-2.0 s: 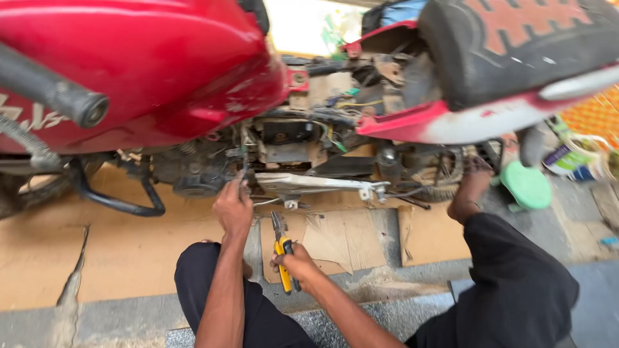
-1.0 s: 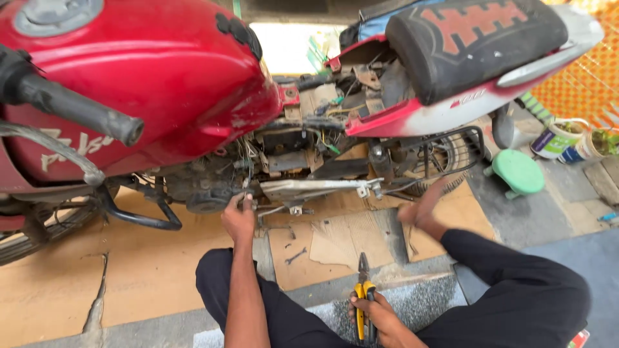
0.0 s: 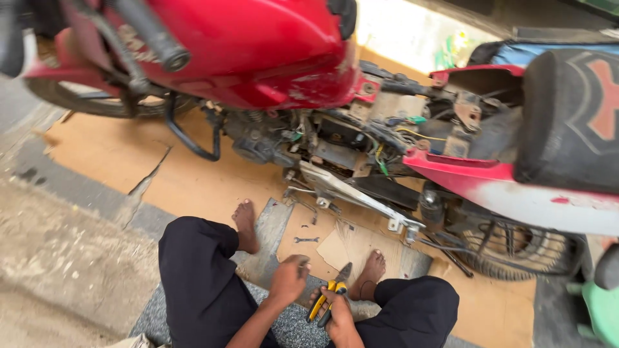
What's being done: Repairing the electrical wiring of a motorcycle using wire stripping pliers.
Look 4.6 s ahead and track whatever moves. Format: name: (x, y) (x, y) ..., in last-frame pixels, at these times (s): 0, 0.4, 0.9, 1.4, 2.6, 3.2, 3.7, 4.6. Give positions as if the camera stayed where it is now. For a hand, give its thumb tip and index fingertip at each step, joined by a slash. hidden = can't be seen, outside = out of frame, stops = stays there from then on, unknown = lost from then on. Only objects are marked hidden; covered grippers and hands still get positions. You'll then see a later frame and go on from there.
yellow and black pliers: (336, 287) (336, 290) (424, 309) outside outside (483, 347) outside outside
left hand: (309, 266)/(307, 261) (318, 290)/(319, 281) (347, 281)/(345, 276) (335, 287)/(333, 280) (317, 263)/(301, 259) (299, 260)/(287, 261) (127, 262)/(94, 271) (353, 283)/(342, 265)
right hand: (323, 288)/(319, 288) (329, 287)/(326, 285) (411, 308)/(411, 299) outside (474, 343)/outside (467, 339)/outside outside outside

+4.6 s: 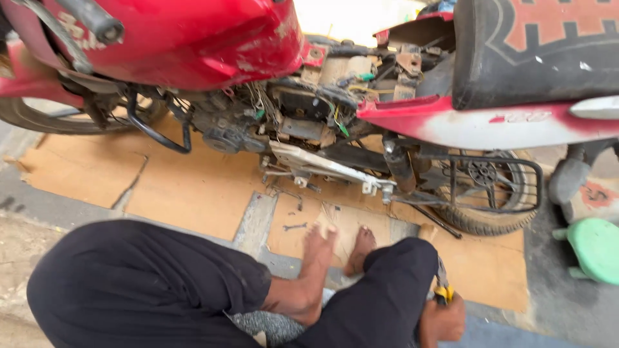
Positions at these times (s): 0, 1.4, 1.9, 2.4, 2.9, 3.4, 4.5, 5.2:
yellow and black pliers: (442, 288) hidden hidden hidden (316, 191) (310, 194) (282, 208) (292, 199)
wire bundle with connectors: (263, 106) (263, 106) (263, 106) (263, 106) (263, 106) (263, 106) (263, 129) (259, 127)
left hand: (333, 241)/(323, 229) (209, 263)/(205, 257) (192, 295)/(195, 292) (61, 243)/(85, 242) (267, 156)/(261, 158) (282, 160)/(282, 166) (269, 156)/(263, 143) (275, 155)/(270, 152)

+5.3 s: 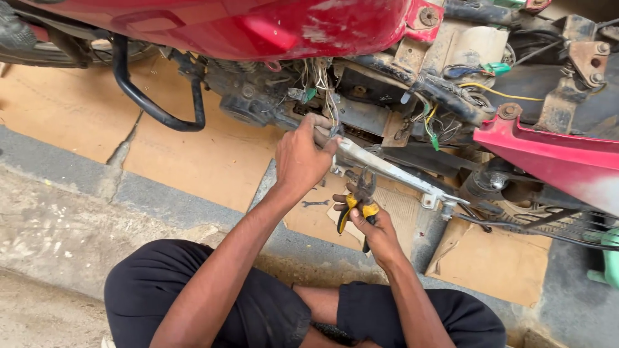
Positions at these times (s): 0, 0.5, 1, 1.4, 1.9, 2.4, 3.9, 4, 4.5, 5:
yellow and black pliers: (361, 205) (360, 203) (356, 203) (356, 203) (345, 183) (344, 186) stops
wire bundle with connectors: (327, 104) (324, 103) (330, 101) (337, 102) (351, 101) (347, 101) stops
left hand: (336, 141)/(326, 129) (317, 138)/(309, 129) (329, 142)/(327, 127) (330, 131)/(333, 135) (330, 133)/(330, 138) (325, 135)/(325, 140) (325, 140)/(341, 136) stops
right hand: (349, 211)/(346, 186) (350, 211)/(346, 187) (346, 212)/(343, 188) (345, 210)/(343, 187) (337, 189)/(331, 182) (342, 190)/(326, 185) (351, 199)/(319, 186) (352, 201)/(319, 188) (352, 202)/(318, 189) (350, 194)/(321, 193)

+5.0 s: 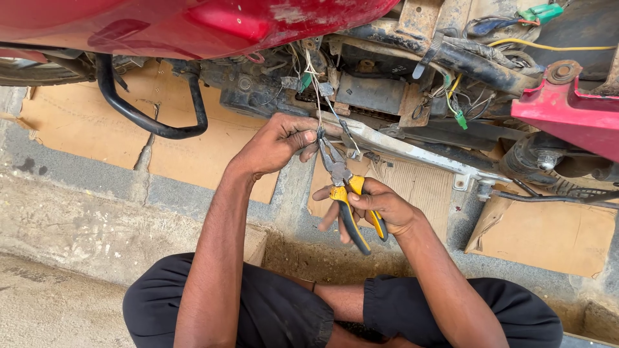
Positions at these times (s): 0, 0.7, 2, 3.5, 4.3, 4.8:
yellow and black pliers: (347, 189) (344, 178) (349, 179) (342, 178) stops
left hand: (318, 135)/(339, 129) (318, 125)/(319, 128) (327, 125)/(320, 115) (319, 128)/(324, 122) stops
right hand: (352, 196)/(322, 194) (342, 184)/(328, 191) (349, 184)/(332, 190) (335, 185)/(330, 191) (328, 183)/(328, 166) (328, 182)/(330, 166)

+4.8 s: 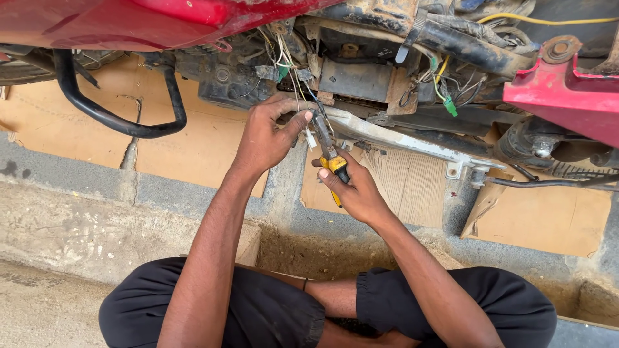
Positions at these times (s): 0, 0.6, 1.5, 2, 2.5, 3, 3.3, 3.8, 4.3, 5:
left hand: (310, 117)/(312, 107) (313, 119)/(320, 102) (308, 122)/(323, 114) (307, 120)/(315, 114) (307, 117)/(304, 109) (308, 116)/(305, 111) (305, 116)/(306, 116) (303, 120)/(298, 116) (305, 116)/(305, 114) (303, 120)/(305, 116)
right hand: (318, 173)/(321, 155) (322, 170)/(326, 165) (330, 177)/(311, 178) (325, 185)/(311, 169) (323, 185)/(314, 165) (324, 171)/(329, 157) (328, 172)/(329, 161) (331, 176)/(338, 156) (343, 172)/(351, 151) (328, 177)/(332, 164)

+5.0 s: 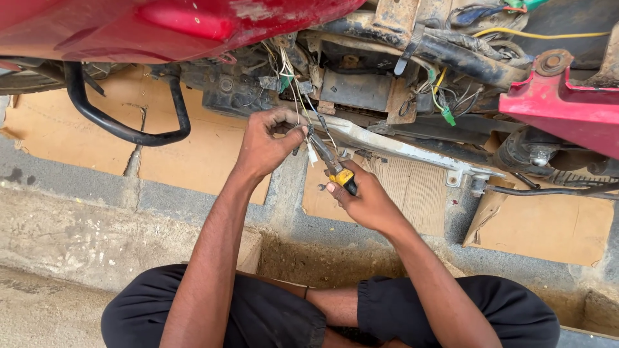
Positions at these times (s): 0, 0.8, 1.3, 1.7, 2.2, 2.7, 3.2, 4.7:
wire bundle with connectors: (296, 94) (296, 96) (301, 92) (301, 91) (297, 92) (300, 92) (294, 91) (300, 81)
left hand: (303, 130)/(306, 127) (310, 132)/(310, 128) (315, 126)/(312, 121) (312, 124)/(306, 123) (302, 124)/(299, 124) (313, 116)/(307, 124) (297, 113)/(289, 125) (285, 90)/(288, 106)
right hand: (327, 186)/(331, 173) (331, 187)/(338, 170) (335, 182)/(342, 166) (335, 179)/(343, 166) (329, 183)/(333, 168) (331, 181)/(330, 165) (331, 181)/(333, 165) (316, 185)/(309, 158)

